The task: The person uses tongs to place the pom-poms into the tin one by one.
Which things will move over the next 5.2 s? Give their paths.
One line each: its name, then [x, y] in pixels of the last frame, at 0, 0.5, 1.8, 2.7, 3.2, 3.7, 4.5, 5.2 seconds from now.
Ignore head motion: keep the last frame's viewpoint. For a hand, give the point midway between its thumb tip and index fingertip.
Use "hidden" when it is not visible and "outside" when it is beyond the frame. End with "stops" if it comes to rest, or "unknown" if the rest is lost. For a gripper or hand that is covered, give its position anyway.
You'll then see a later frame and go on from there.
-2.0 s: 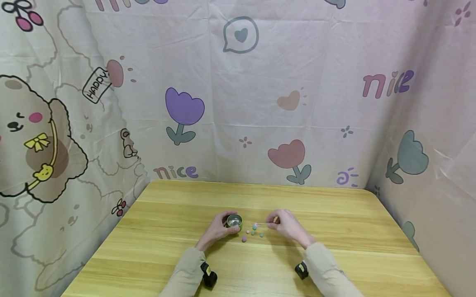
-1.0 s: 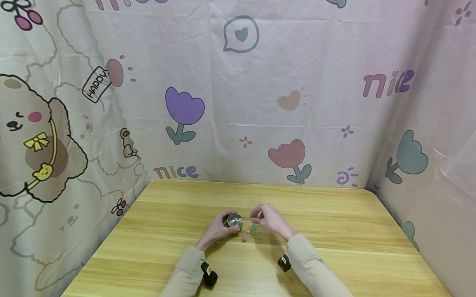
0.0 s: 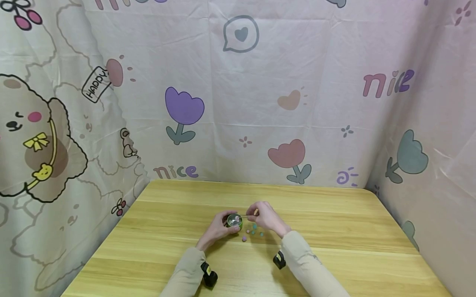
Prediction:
small wooden tongs: [247, 216] [247, 217] [250, 216] [266, 222] [270, 226] stops
right hand: [242, 219] [243, 220] [248, 220] [261, 226] [268, 232] stops

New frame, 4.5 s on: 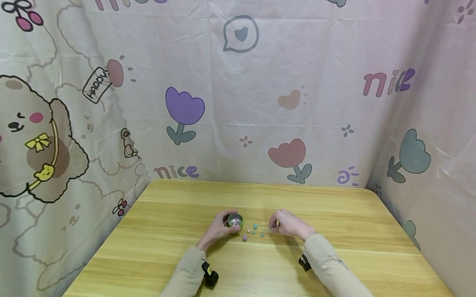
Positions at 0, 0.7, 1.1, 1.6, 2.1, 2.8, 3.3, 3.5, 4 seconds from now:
small wooden tongs: [271, 229] [271, 228] [270, 226] [268, 223] [265, 220] [253, 217] [249, 216] stops
small light blue pom-pom: [263, 235] [261, 233] [260, 230] [257, 225] [255, 221] [242, 219] [238, 218] [237, 217] hidden
right hand: [268, 233] [268, 232] [267, 230] [264, 226] [261, 223] [249, 221] [244, 219] stops

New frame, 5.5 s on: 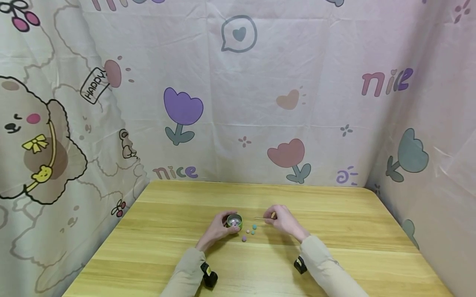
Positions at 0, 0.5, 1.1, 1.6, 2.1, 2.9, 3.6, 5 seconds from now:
small wooden tongs: [264, 219] [266, 223] [264, 227] [263, 228] [263, 229] [263, 228] [262, 224] [248, 217]
small green pom-pom: [253, 233] [253, 233] [253, 233] [253, 233] [253, 233] [253, 232] [252, 226] [243, 227]
right hand: [261, 222] [262, 227] [260, 232] [259, 233] [259, 235] [259, 234] [258, 228] [243, 220]

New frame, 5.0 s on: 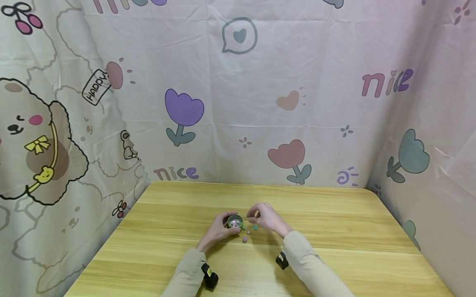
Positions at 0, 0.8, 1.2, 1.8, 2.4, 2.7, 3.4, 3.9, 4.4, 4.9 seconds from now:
small wooden tongs: [248, 218] [248, 217] [254, 219] [255, 224] [256, 227] [257, 227] [257, 220] [248, 215] [247, 215] [252, 217]
small orange pom-pom: [248, 232] [248, 232] [248, 232] [248, 232] [248, 232] [249, 231] [248, 223] [238, 216] hidden hidden
right hand: [243, 221] [244, 220] [250, 223] [251, 229] [253, 232] [255, 232] [253, 224] [244, 219] [243, 218] [249, 220]

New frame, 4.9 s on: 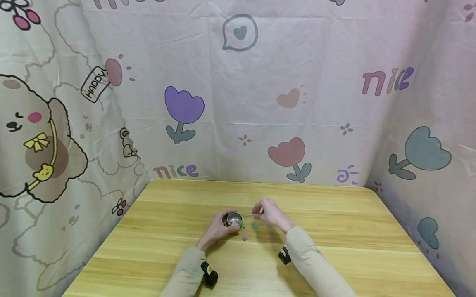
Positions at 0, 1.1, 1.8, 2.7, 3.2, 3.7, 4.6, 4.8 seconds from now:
small green pom-pom: [244, 226] [244, 226] [244, 226] [245, 226] [246, 222] [246, 213] [238, 212] hidden
right hand: [249, 218] [250, 228] [248, 228] [250, 228] [252, 225] [251, 218] [244, 217] [244, 217]

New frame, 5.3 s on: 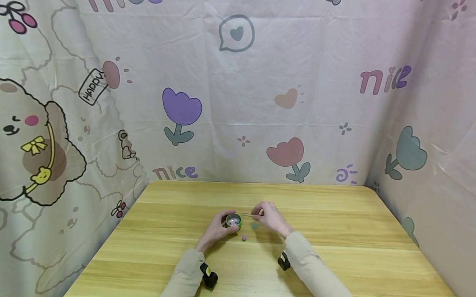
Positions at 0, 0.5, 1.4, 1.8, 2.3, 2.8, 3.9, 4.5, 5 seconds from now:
small wooden tongs: [251, 214] [259, 218] [264, 223] [264, 224] [264, 224] [264, 221] [251, 214] stops
teal pom-pom: [254, 226] [254, 226] [254, 226] [254, 226] [254, 226] [253, 224] [240, 216] [237, 220] [237, 220]
right hand: [248, 219] [255, 222] [261, 227] [261, 228] [260, 227] [259, 225] [246, 217] stops

